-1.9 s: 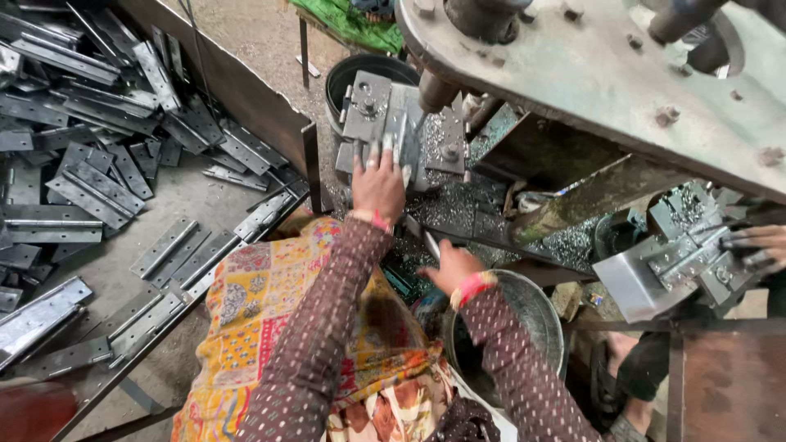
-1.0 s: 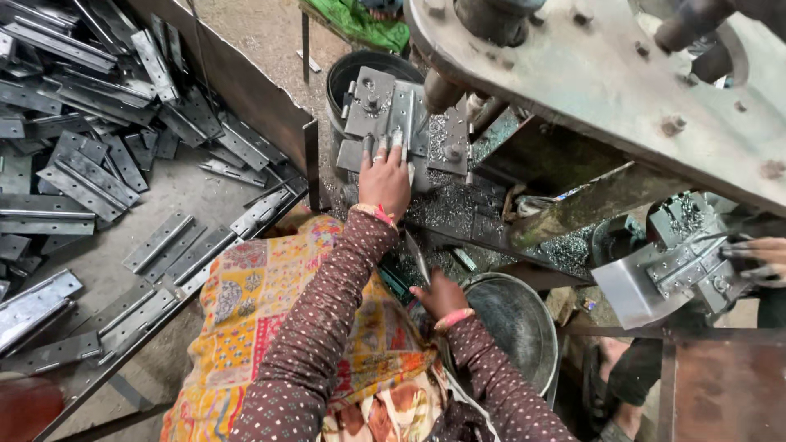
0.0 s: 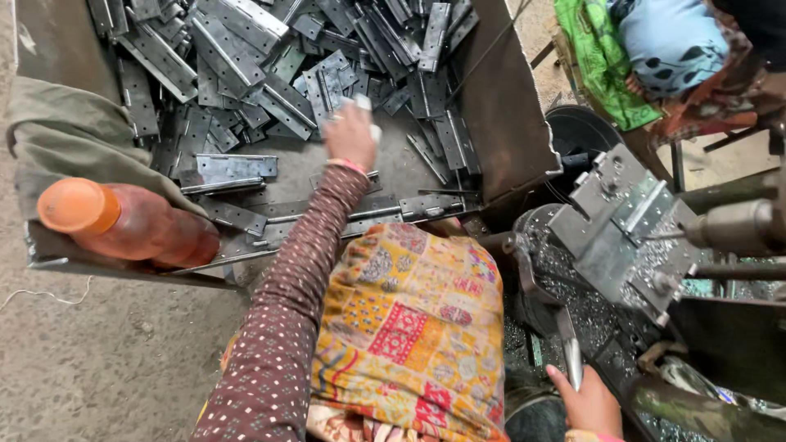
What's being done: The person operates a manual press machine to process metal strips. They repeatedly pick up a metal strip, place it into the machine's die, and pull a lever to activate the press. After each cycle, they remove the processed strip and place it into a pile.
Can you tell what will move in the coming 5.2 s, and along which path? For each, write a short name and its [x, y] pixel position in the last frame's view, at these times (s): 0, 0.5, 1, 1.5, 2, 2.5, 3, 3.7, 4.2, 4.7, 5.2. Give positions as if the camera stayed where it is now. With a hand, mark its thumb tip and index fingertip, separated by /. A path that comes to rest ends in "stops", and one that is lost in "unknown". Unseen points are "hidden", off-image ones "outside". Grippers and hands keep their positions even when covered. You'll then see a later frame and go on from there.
metal lever handle: [572, 359] [567, 355] [571, 361] [563, 349] [570, 350] [537, 350] [532, 349] [548, 349] [539, 347] [525, 352] [593, 361]
steel hinge: [329, 88] [331, 78] [342, 86] [593, 180] [603, 264] [629, 246] [633, 234] [637, 224] [645, 222] [644, 214] [610, 287]
left hand: [369, 126]/[356, 100] [335, 95]/[322, 75] [333, 89]/[311, 61] [581, 186]/[593, 168] [598, 301]/[593, 264] [592, 272]/[597, 256] [598, 263]/[599, 249] [602, 257]/[598, 250] [603, 262]/[602, 251] [605, 239]/[599, 237] [578, 312]/[596, 293]
right hand: [551, 368]/[567, 380] [547, 363]/[561, 379] [550, 366]/[564, 377] [546, 359]/[567, 373] [546, 361]/[574, 373] [517, 366]/[535, 375] [515, 364]/[531, 377] [529, 362]/[553, 368] [518, 365]/[535, 377] [509, 365]/[527, 377] [622, 353]/[637, 359]

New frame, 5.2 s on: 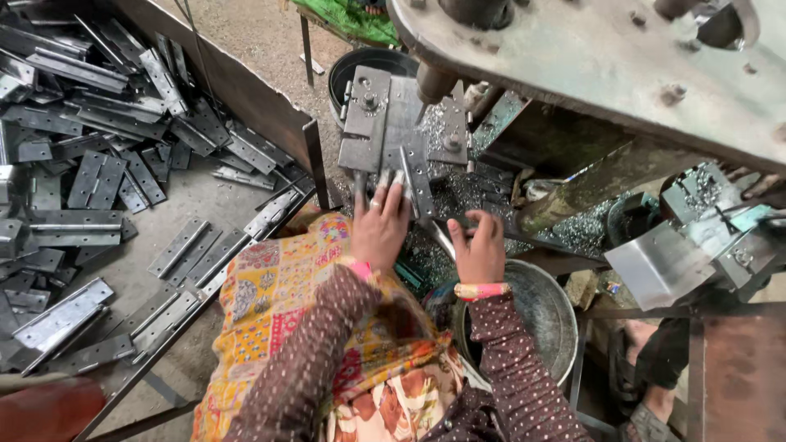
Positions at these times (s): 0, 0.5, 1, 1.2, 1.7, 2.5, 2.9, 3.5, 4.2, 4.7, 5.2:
metal lever handle: [443, 242] [443, 246] [433, 241] [433, 256] [429, 259] [430, 249] [428, 248] [427, 260] [448, 256] stops
steel hinge: [407, 182] [397, 146] [402, 154] [403, 152] [401, 146] [399, 131] [398, 112] [401, 120] [405, 104] stops
steel hinge: hidden hidden hidden hidden hidden hidden hidden hidden [39, 240] [31, 235] [133, 193]
left hand: [402, 216]/[404, 193] [419, 171]/[416, 160] [402, 188]/[397, 175] [401, 176]/[394, 167] [396, 177]/[394, 166] [394, 170]/[392, 161] [399, 164]/[396, 159] [397, 165]/[394, 161] [348, 171]/[350, 161] [49, 232]/[50, 214] [157, 205]/[153, 192]
right hand: [451, 221]/[472, 216] [456, 225]/[477, 218] [438, 241]/[464, 232] [424, 275]/[450, 253] [423, 278]/[441, 268] [430, 272]/[446, 261] [422, 267]/[443, 258] [422, 281]/[440, 271] [438, 274]/[459, 270] [439, 273]/[460, 271] [438, 272]/[456, 266]

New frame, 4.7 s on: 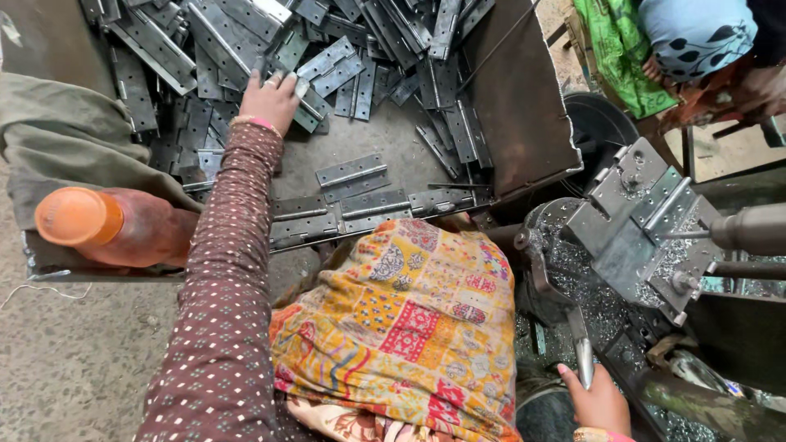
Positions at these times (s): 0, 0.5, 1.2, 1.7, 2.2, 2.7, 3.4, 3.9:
metal lever handle: [585, 360] [580, 359] [578, 345] [544, 348] [546, 347] [549, 349] [558, 351] [544, 339]
steel hinge: [301, 106] [424, 141] [711, 314] [698, 289] [702, 284] [699, 260] [704, 250] [713, 242]
left hand: [291, 100]/[300, 86] [391, 141]/[396, 128] [629, 308]/[613, 271] [618, 279]/[606, 268] [607, 277]/[607, 267] [616, 260]/[610, 251] [624, 258]/[611, 251] [614, 262]/[609, 252]
right hand: [561, 368]/[578, 379] [563, 367]/[579, 372] [556, 356]/[584, 365] [531, 364]/[546, 375] [531, 363]/[549, 370] [538, 364]/[553, 369] [542, 363]/[565, 369] [523, 360]/[541, 367]

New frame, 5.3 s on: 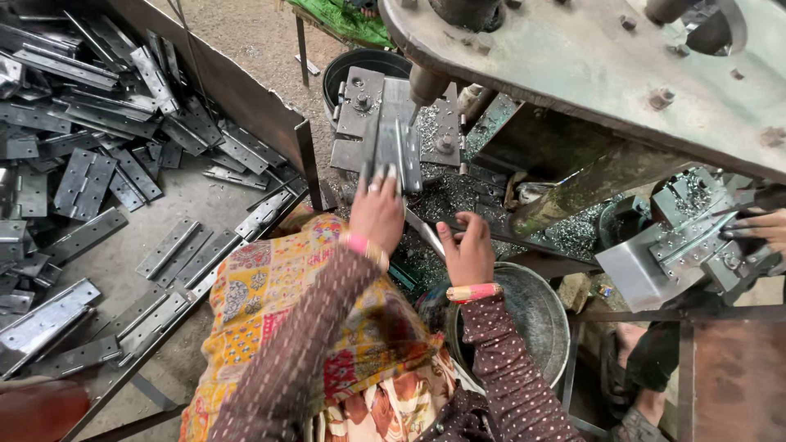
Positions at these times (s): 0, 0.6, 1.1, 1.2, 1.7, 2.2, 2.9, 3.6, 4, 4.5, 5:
metal lever handle: [432, 241] [437, 243] [435, 241] [435, 240] [425, 256] [427, 250] [430, 239] [427, 254] [452, 258] [466, 257] [451, 262]
steel hinge: [397, 156] [385, 142] [399, 156] [402, 151] [403, 144] [398, 130] [400, 119] [407, 100] stops
left hand: [401, 203]/[393, 197] [408, 162]/[406, 149] [402, 192]/[396, 176] [401, 186]/[396, 177] [395, 181]/[395, 167] [396, 164]/[390, 162] [399, 166]/[395, 165] [403, 145]/[398, 146] [347, 159]/[348, 150] [10, 226]/outside [101, 243]/[30, 245]
right hand: [441, 224]/[463, 217] [452, 223]/[477, 211] [444, 227]/[466, 218] [443, 230]/[465, 222] [423, 275]/[439, 262] [424, 266]/[442, 258] [427, 261]/[445, 253] [425, 272]/[444, 267] [441, 276]/[460, 274] [450, 275]/[470, 270] [439, 278]/[461, 271]

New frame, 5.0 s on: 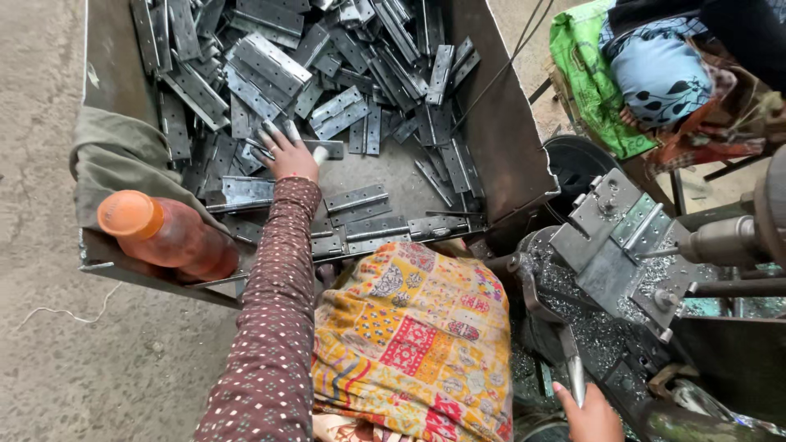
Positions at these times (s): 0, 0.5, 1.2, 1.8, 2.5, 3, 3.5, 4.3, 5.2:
metal lever handle: [576, 377] [586, 368] [576, 355] [548, 361] [561, 356] [556, 351] [551, 358] [622, 380] [558, 358]
steel hinge: [264, 145] [297, 137] [664, 291] [659, 273] [667, 253] [670, 235] [674, 223] [662, 262] [639, 261]
left hand: [327, 151]/[287, 121] [302, 143]/[300, 125] [613, 302]/[625, 269] [609, 292]/[608, 281] [620, 282]/[614, 268] [620, 268]/[614, 261] [628, 247]/[620, 243] [666, 299]/[667, 287] [611, 285]/[608, 272]
right hand: [556, 383]/[578, 392] [568, 378]/[586, 389] [554, 377]/[581, 386] [529, 378]/[546, 388] [542, 376]/[568, 382] [533, 374]/[556, 385] [531, 374]/[549, 388] [667, 383]/[690, 386] [540, 373]/[570, 372]

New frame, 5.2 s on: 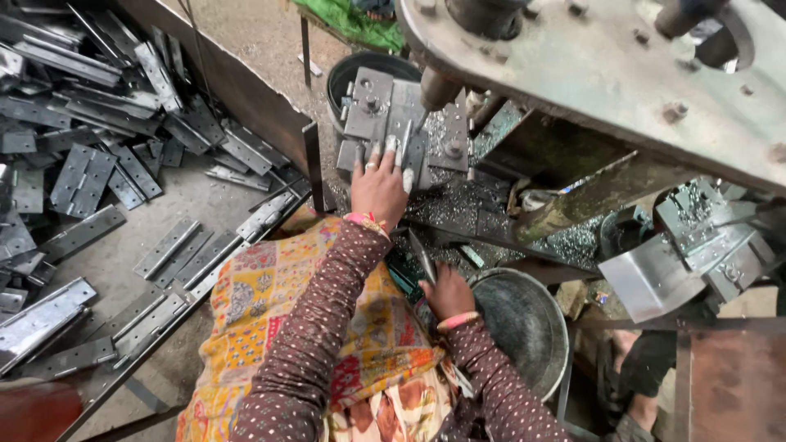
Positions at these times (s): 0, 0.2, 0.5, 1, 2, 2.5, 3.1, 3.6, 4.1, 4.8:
metal lever handle: [425, 262] [433, 247] [423, 270] [424, 267] [449, 254] [454, 256] [460, 259] [442, 255] [441, 255] [433, 270]
steel hinge: [404, 151] [405, 146] [404, 143] [403, 124] [409, 107] [409, 107] [409, 107] [409, 107] [409, 107] hidden
steel hinge: hidden hidden hidden hidden outside outside [111, 229] [379, 149] [404, 162] [411, 139]
left hand: [399, 183]/[395, 175] [397, 177]/[394, 167] [399, 175]/[395, 169] [406, 165]/[399, 166] [166, 196]/[134, 179] [6, 174]/outside [137, 217]/[123, 207] [380, 155]/[356, 132] [408, 190]/[402, 179] [410, 175]/[403, 167]
right hand: [421, 283]/[440, 264] [431, 275]/[452, 259] [420, 288]/[439, 286] [419, 287]/[438, 281] [438, 270]/[462, 267] unknown

